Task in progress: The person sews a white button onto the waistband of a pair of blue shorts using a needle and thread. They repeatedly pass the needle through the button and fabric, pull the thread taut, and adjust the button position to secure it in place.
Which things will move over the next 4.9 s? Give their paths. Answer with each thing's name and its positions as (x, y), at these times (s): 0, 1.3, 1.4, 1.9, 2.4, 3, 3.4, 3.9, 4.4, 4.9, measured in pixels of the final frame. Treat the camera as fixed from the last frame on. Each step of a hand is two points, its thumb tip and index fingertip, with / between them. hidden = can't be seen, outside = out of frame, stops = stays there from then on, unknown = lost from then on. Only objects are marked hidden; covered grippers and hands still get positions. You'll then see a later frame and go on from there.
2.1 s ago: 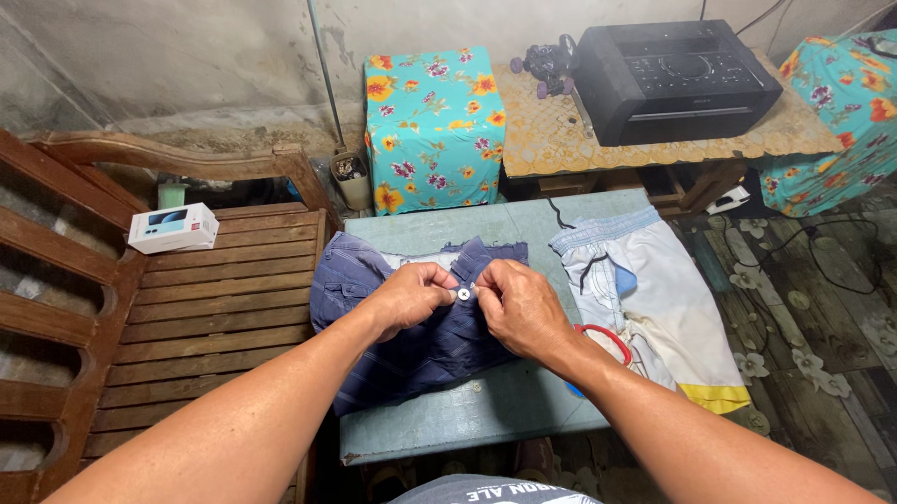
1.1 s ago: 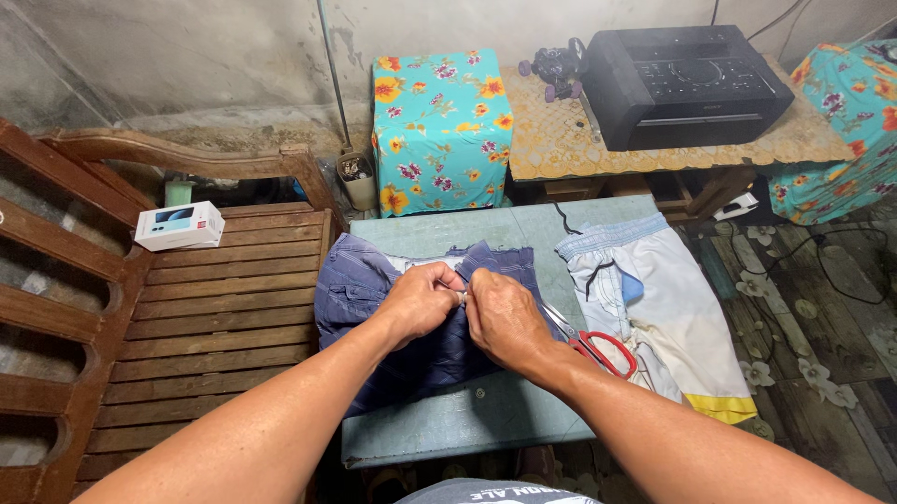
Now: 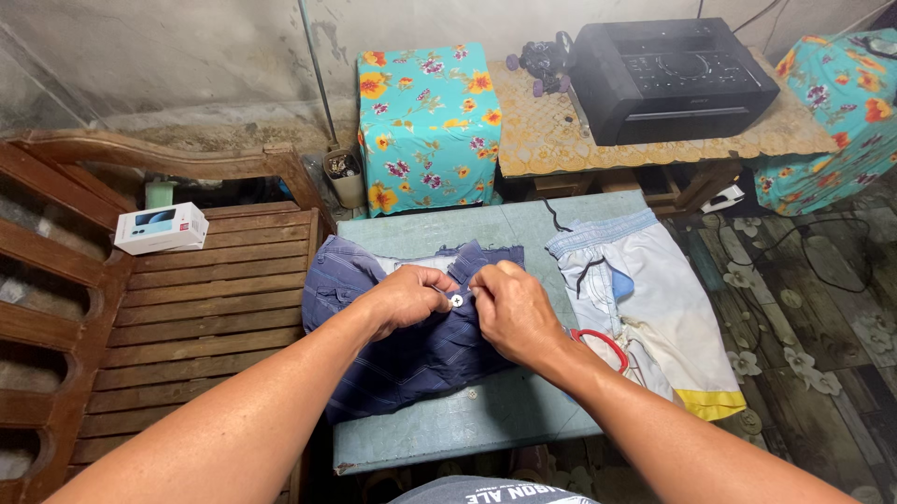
sewing needle with thread: hidden hidden hidden hidden hidden hidden hidden hidden (462, 291) (494, 302)
left hand: (449, 309)/(459, 299) (445, 302)/(460, 295) (448, 302)/(461, 293) (445, 298)/(444, 268) (442, 305)/(439, 278) (451, 319)/(442, 285) (457, 309)/(442, 286) (449, 310)/(442, 288) (456, 308)/(444, 288) (452, 299)/(441, 281)
right hand: (479, 290)/(478, 289) (461, 305)/(466, 295) (460, 301)/(465, 293) (459, 307)/(469, 284) (457, 318)/(460, 308) (458, 312)/(466, 308) (455, 307)/(470, 305) (459, 285)/(459, 289) (464, 279)/(466, 291) (469, 263)/(461, 280)

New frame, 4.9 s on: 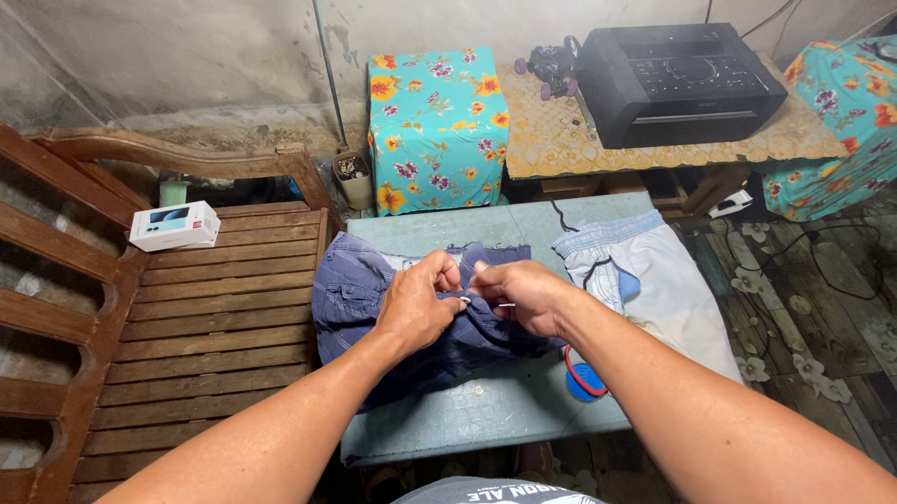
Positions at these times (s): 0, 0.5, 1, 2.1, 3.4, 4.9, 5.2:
white button: (465, 301) (466, 300) (463, 315) (458, 306) (459, 304) (465, 330) (466, 328)
sewing needle with thread: (505, 305) (517, 271) (527, 242) (502, 268) (546, 278) (466, 289) (461, 269)
left hand: (463, 302)/(452, 284) (461, 302)/(451, 283) (458, 320)/(448, 302) (455, 312)/(448, 295) (454, 311)/(455, 282) (456, 309)/(460, 330) (458, 270)/(471, 270)
right hand: (479, 266)/(471, 283) (468, 282)/(469, 284) (539, 236)/(528, 240) (507, 267)/(507, 269) (551, 277)/(556, 286) (472, 293)/(464, 294) (466, 267)/(463, 252)

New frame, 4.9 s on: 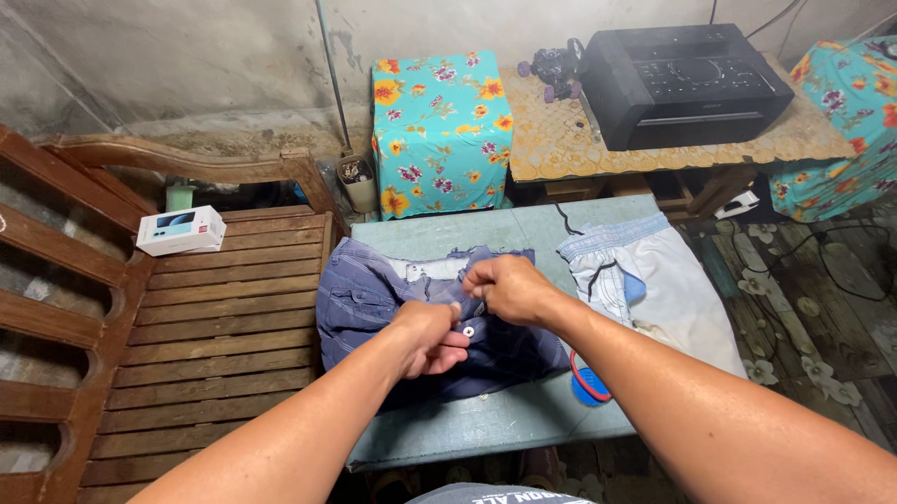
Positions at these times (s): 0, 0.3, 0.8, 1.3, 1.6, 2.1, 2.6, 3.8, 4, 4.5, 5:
white button: (468, 330) (470, 329) (472, 326) (472, 326) (471, 322) (469, 317) (467, 312) (472, 325) stops
sewing needle with thread: (469, 290) (464, 269) (469, 252) (470, 300) (471, 298) (483, 310) hidden hidden hidden hidden hidden
left hand: (459, 309)/(463, 330) (461, 270)/(474, 270) (455, 252)/(450, 243) (457, 298)/(481, 334) (466, 317)/(474, 328) (467, 313)/(468, 323) (471, 308)/(473, 320) (475, 323)/(474, 322) (475, 322)/(475, 322) (469, 316)/(474, 329) (468, 320)/(475, 331)
right hand: (476, 293)/(467, 294) (469, 267)/(466, 252) (482, 255)/(486, 260) (470, 301)/(479, 307) (479, 295)/(486, 303) (488, 310)/(496, 310) (489, 309)/(492, 307) (488, 306)/(475, 298) (489, 306)/(483, 297) (487, 315)/(490, 301) (488, 318)/(489, 304)

